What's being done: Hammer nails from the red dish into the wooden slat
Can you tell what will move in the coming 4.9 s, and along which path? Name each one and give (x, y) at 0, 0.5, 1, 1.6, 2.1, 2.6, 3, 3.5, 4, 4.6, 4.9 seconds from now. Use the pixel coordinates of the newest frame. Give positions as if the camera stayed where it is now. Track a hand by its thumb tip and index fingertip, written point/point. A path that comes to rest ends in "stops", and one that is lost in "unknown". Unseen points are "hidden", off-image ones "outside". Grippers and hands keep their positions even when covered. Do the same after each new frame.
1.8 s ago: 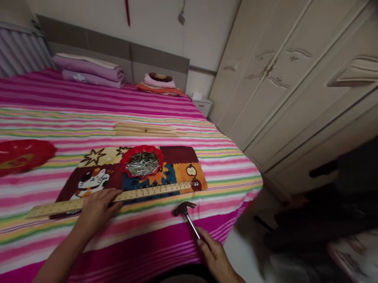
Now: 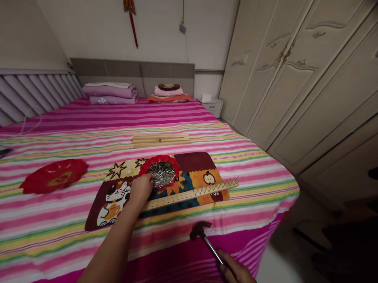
claw hammer: (210, 245) (211, 246) (211, 246) (213, 248) (212, 247) (216, 236) (208, 195) (212, 232) (215, 233) stops
metal nail: (152, 178) (154, 178) (164, 181) (183, 185) (188, 188) (190, 191) (191, 190) hidden hidden hidden hidden
metal nail: hidden hidden hidden hidden hidden hidden hidden hidden hidden (158, 179) (172, 182)
left hand: (152, 179)/(153, 179) (152, 175)/(151, 176) (163, 182)/(161, 178) (186, 188)/(184, 185) (191, 189)/(189, 188) (190, 191)/(191, 191) (189, 191)/(190, 193) (183, 191)/(187, 189) (154, 182)/(154, 185) (158, 180)/(157, 182) (174, 184)/(172, 183)

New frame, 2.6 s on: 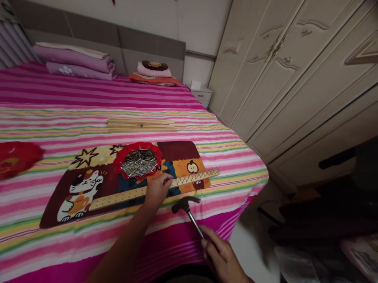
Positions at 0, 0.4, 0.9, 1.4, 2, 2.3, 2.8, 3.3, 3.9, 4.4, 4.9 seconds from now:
claw hammer: (194, 222) (190, 185) (191, 219) (194, 219) (194, 219) (194, 221) (194, 219) (195, 221) (196, 192) (196, 206) (193, 217)
metal nail: hidden hidden hidden hidden (135, 168) (151, 172) (169, 181) (171, 183) (173, 184) (172, 185) hidden
left hand: (171, 180)/(173, 180) (170, 181)/(172, 182) (164, 181)/(168, 178) (132, 172)/(132, 174) (135, 169)/(134, 172) (154, 174)/(152, 172) (171, 182)/(171, 183) (171, 183)/(173, 183) (171, 184)/(173, 187) (171, 186)/(174, 187) (134, 171)/(136, 173)
right hand: (203, 237)/(196, 223) (197, 199)/(191, 185) (199, 237)/(194, 222) (201, 234)/(196, 224) (200, 233)/(195, 224) (200, 233)/(195, 224) (201, 232)/(195, 225) (202, 233)/(196, 224) (203, 209)/(198, 195) (203, 224)/(197, 208) (200, 230)/(195, 220)

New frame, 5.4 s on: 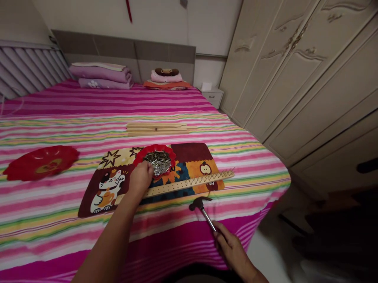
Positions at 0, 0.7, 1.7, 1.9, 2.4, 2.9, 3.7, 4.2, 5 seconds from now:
claw hammer: (208, 218) (208, 218) (206, 186) (198, 189) (210, 216) (209, 215) (210, 215) (210, 215) (210, 203)
metal nail: (151, 166) (180, 178) (181, 182) (180, 182) hidden hidden hidden hidden hidden
metal nail: hidden hidden hidden hidden hidden hidden (165, 175) (180, 182) (182, 185)
left hand: (151, 167)/(152, 167) (181, 179)/(181, 178) (181, 181)/(182, 182) (180, 181)/(181, 185) (169, 175)/(172, 175) (151, 171)/(154, 172) (168, 177)/(165, 177) (182, 183)/(182, 183) (181, 186)/(182, 189)
right hand: (214, 231)/(209, 222) (215, 230)/(209, 223) (214, 202)/(208, 188) (207, 199)/(199, 185) (218, 232)/(211, 218) (218, 229)/(213, 220) (217, 228)/(211, 220) (217, 228)/(211, 221) (218, 218)/(211, 204)

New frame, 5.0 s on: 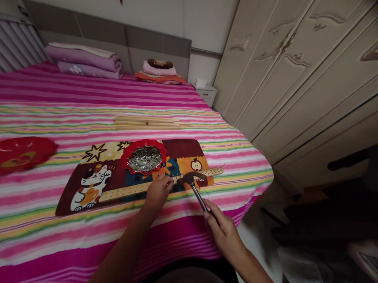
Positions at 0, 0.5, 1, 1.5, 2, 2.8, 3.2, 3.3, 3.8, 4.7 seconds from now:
claw hammer: (200, 198) (198, 203) (195, 213) stops
metal nail: hidden hidden hidden (141, 161) (143, 156) (160, 170) (159, 172) (160, 171) (165, 167) (166, 176)
left hand: (171, 182)/(173, 185) (170, 183)/(173, 185) (147, 168)/(151, 166) (142, 163)/(143, 165) (146, 160)/(146, 156) (157, 173)/(161, 173) (157, 174)/(157, 177) (155, 175)/(157, 177) (163, 173)/(165, 177) (170, 176)/(167, 175)
right hand: (206, 213)/(200, 199) (205, 219)/(199, 205) (202, 225)/(197, 217) stops

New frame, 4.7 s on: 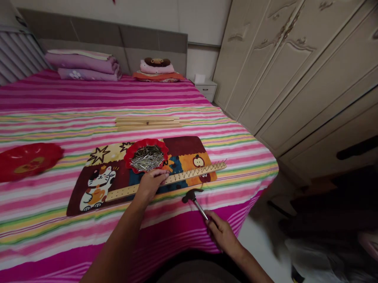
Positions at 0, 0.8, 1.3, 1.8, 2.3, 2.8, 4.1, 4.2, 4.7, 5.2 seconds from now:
claw hammer: (200, 208) (200, 209) (189, 181) (198, 207) (203, 208) (204, 207) (204, 208) (204, 208) (204, 208) (196, 188)
left hand: (172, 173)/(169, 173) (171, 176)/(170, 175) (170, 177)/(171, 177) (168, 178)/(170, 177) (144, 165)/(141, 168) unknown
right hand: (207, 219)/(201, 214) (206, 220)/(201, 214) (198, 194)/(190, 181) (207, 219)/(199, 206) (211, 219)/(206, 212) (210, 218)/(205, 211) (210, 218)/(205, 212) (210, 218)/(205, 212) (211, 219)/(206, 213) (205, 206)/(198, 190)

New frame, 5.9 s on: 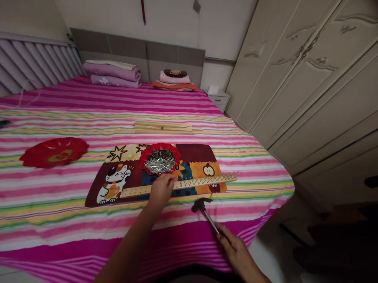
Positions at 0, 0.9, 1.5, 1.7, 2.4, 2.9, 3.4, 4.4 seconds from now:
metal nail: hidden (160, 158) (157, 181) (157, 181) (165, 182) (175, 180) (175, 181) hidden
left hand: (172, 179)/(175, 178) (162, 158)/(161, 158) (158, 183)/(156, 183) (156, 184)/(158, 183) (165, 184)/(165, 184) (178, 180)/(175, 180) (176, 183)/(176, 184) (166, 177)/(169, 177)

